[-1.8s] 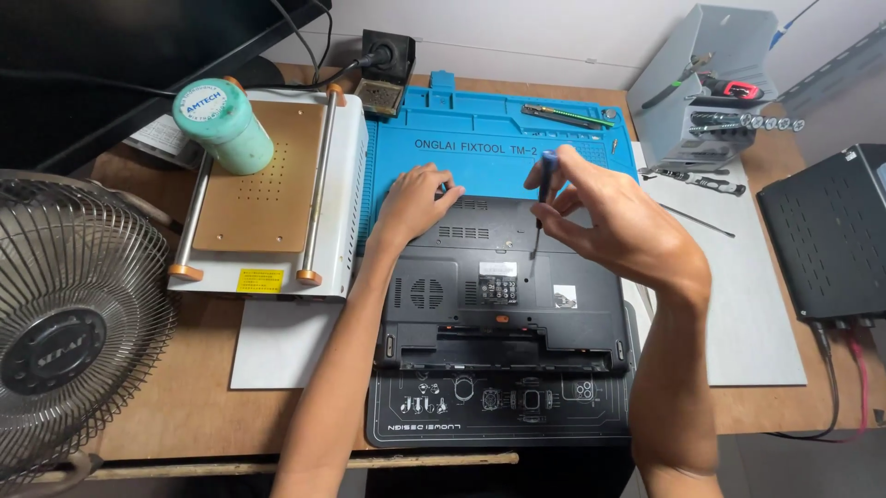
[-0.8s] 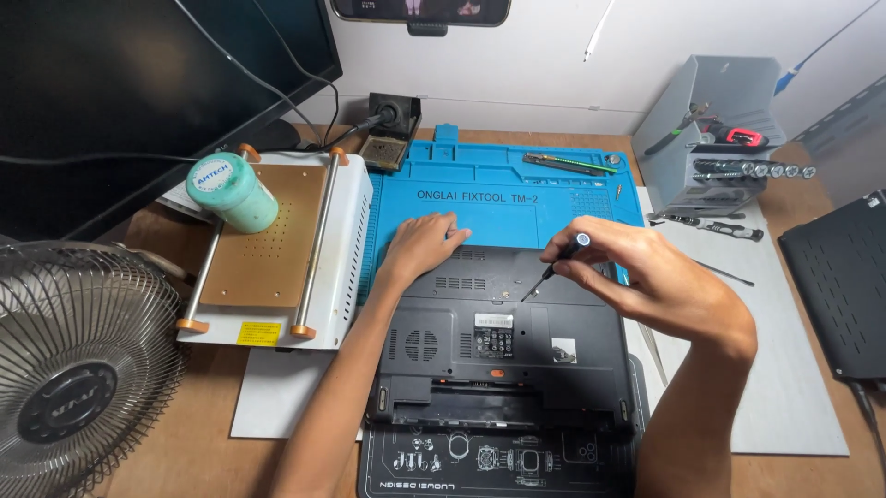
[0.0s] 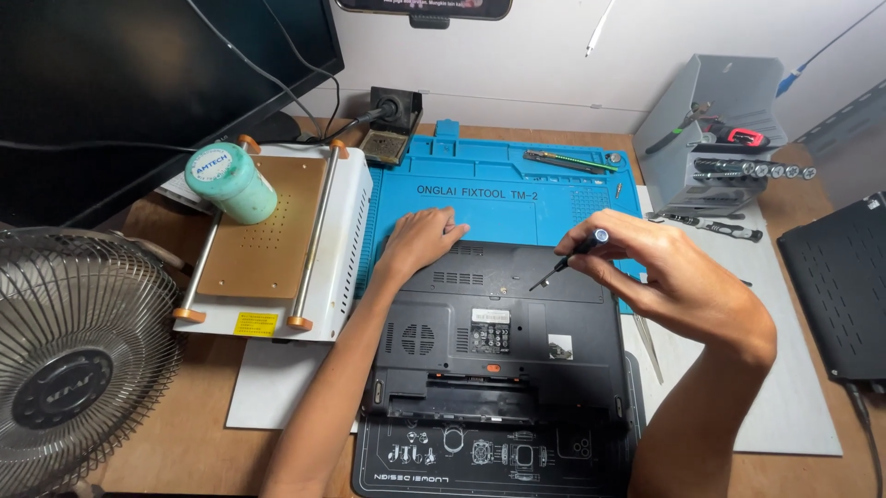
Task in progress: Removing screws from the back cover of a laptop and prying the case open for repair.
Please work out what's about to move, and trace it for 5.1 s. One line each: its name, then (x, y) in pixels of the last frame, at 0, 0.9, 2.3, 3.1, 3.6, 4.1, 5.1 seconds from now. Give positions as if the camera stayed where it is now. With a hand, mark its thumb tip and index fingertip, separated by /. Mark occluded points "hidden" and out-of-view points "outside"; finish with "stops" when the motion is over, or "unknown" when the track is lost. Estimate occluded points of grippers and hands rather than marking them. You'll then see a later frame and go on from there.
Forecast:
black screwdriver with blue cap: (563, 263) (538, 264) (533, 273) (534, 268) stops
left hand: (464, 228)/(441, 237) (466, 230)/(440, 237) (536, 275)/(546, 278) (543, 275)/(525, 268) (537, 263)/(543, 267) (532, 262)/(540, 270) (539, 268)/(545, 272)
right hand: (577, 267)/(566, 259) (550, 260)/(540, 258) (549, 268)/(543, 265) (552, 269)/(538, 255) (538, 260)/(531, 238) (537, 260)/(532, 242) (534, 267)/(532, 241)

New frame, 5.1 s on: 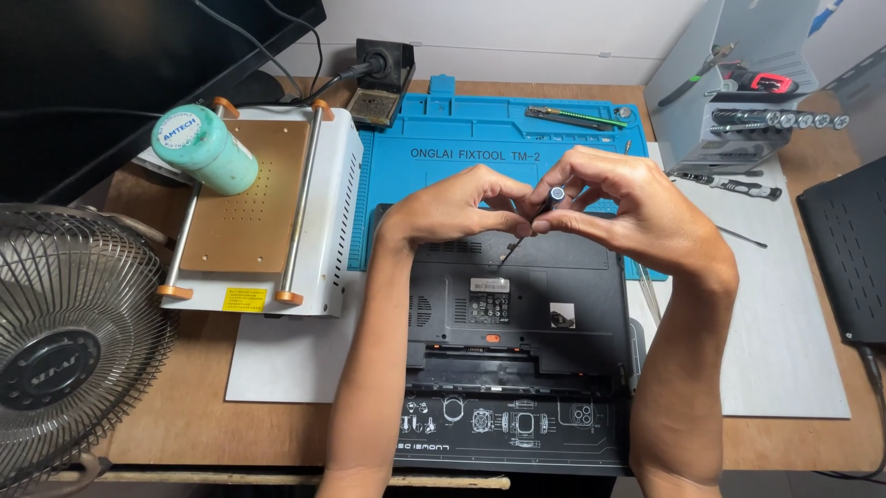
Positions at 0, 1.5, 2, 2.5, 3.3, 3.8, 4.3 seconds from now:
left hand: (538, 231)/(545, 235) (539, 252)/(543, 228) (536, 248)/(537, 231) (539, 244)/(533, 226) (531, 238)/(541, 234) stops
right hand: (533, 229)/(530, 201) (530, 221)/(521, 211) (535, 214)/(525, 202) (529, 220)/(521, 212) stops

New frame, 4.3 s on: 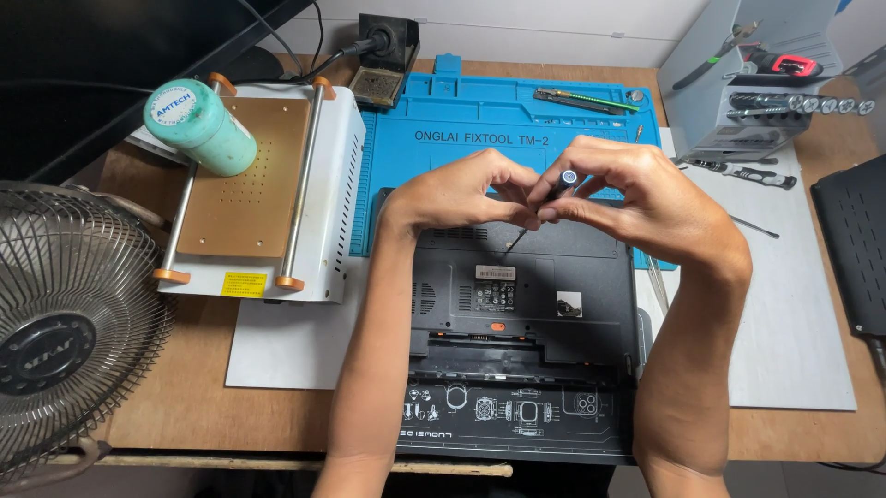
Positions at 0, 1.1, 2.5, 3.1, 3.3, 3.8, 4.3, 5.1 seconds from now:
black screwdriver with blue cap: (536, 217) (537, 209) (537, 218) (536, 221) (536, 222) (535, 218) (534, 210) (544, 201)
left hand: (543, 228)/(550, 227) (542, 237)/(545, 225) (544, 230)/(548, 228) (544, 235)/(546, 234) (543, 237)/(546, 235) (548, 240)/(542, 232) (543, 233)/(526, 204) (517, 243)/(529, 218)
right hand: (541, 214)/(531, 204) (548, 205)/(534, 197) (540, 217)/(521, 214) (543, 224)/(521, 222) (545, 226)/(522, 224) (545, 219)/(529, 210) (541, 206)/(527, 197) (552, 196)/(543, 182)

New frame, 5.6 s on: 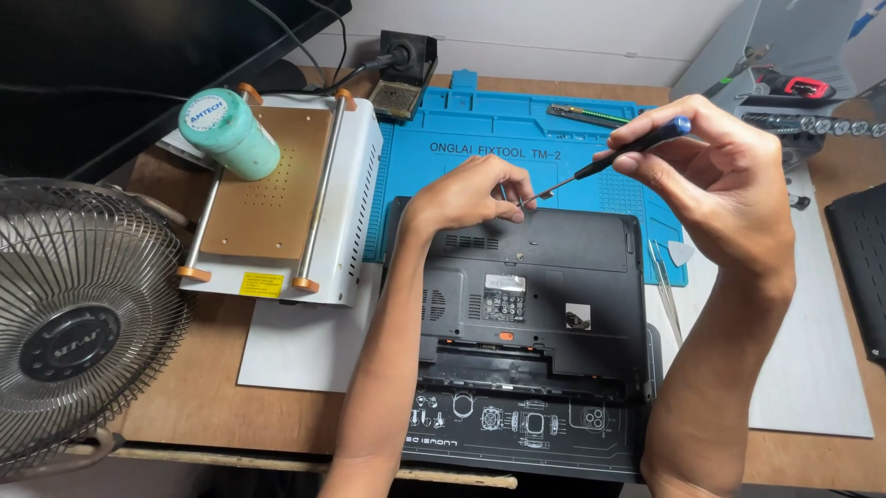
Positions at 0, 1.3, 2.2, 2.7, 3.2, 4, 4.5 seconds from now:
black screwdriver with blue cap: (598, 166) (623, 152) (678, 147) (668, 148) (657, 150) (652, 152) (647, 152)
left hand: (525, 224)/(529, 216) (502, 191)/(494, 194) (454, 150)/(451, 151) (427, 146)/(427, 130) (433, 150)/(432, 126) (470, 129)/(464, 123) (501, 150)/(534, 129)
right hand: (617, 161)/(622, 139) (651, 138)/(670, 121) (705, 130)/(728, 110) (692, 136)/(714, 111) (682, 139)/(701, 116) (672, 139)/(680, 121) (670, 135)/(681, 116)

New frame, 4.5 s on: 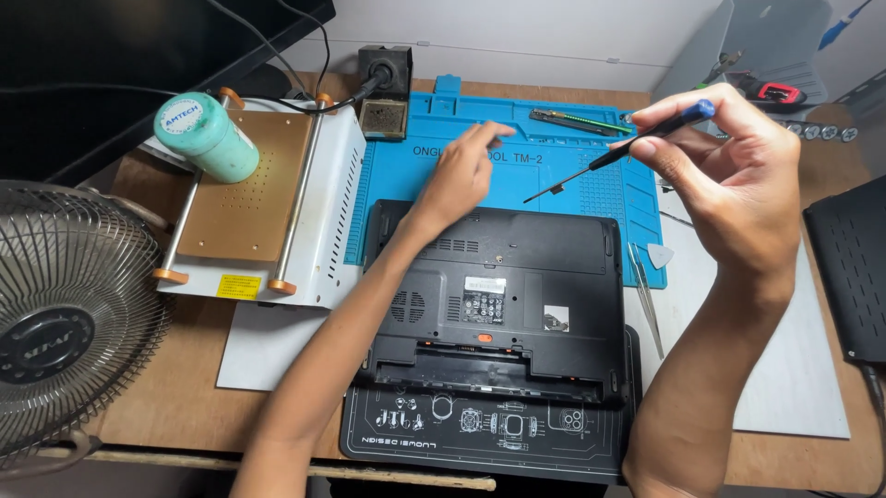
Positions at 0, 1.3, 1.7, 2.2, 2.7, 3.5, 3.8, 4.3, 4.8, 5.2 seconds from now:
black screwdriver with blue cap: (612, 156) (412, 243) (415, 244) (417, 241) (420, 241) (425, 239) (428, 239) (429, 236) (416, 227) (434, 259)
black soldering iron stand with iron: (385, 90) (382, 93) (382, 93) (381, 74) (367, 98) (392, 94) (366, 100) (363, 102) (370, 101) (370, 101)
left hand: (481, 155)/(513, 134) (382, 261)/(386, 255) (385, 262)/(389, 256) (388, 263)/(391, 254) (389, 263)/(391, 254) (388, 262)/(391, 254) (389, 264)/(391, 254) (390, 262)/(393, 254) (383, 251)/(398, 247) (393, 256)/(409, 240)
right hand: (633, 139)/(644, 121) (410, 68)/(357, 60) (406, 68)/(374, 50) (414, 90)/(389, 41) (367, 99)/(372, 60) (376, 114)/(388, 66) (351, 109)/(362, 87) (352, 112)/(345, 66) (387, 146)/(378, 103) (433, 269)/(420, 253)

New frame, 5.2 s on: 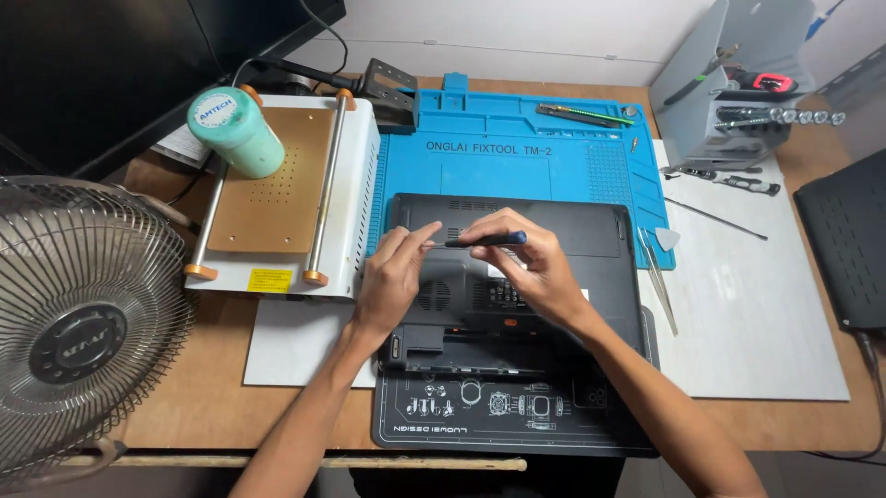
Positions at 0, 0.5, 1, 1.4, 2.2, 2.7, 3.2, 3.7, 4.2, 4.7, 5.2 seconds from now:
black screwdriver with blue cap: (468, 242) (537, 198) (524, 201) (510, 191) (467, 199) (468, 191) (452, 200) (459, 207) (462, 201) stops
left hand: (423, 243)/(438, 227) (416, 237)/(415, 205) (446, 202)/(436, 201) (444, 188)/(429, 202) (434, 186)/(429, 196) (436, 185)/(428, 197) (436, 186)/(429, 196) (434, 188)/(427, 195) (435, 191)/(428, 197) (434, 243)/(444, 239) (444, 247)/(444, 241)
right hand: (473, 250)/(460, 235) (541, 187)/(540, 169) (523, 195)/(519, 173) (511, 184)/(518, 167) (466, 192)/(473, 182) (471, 178)/(471, 161) (451, 198)/(464, 164) (455, 191)/(469, 178) (458, 187)/(468, 171) (459, 184)/(465, 163) (462, 187)/(463, 165)

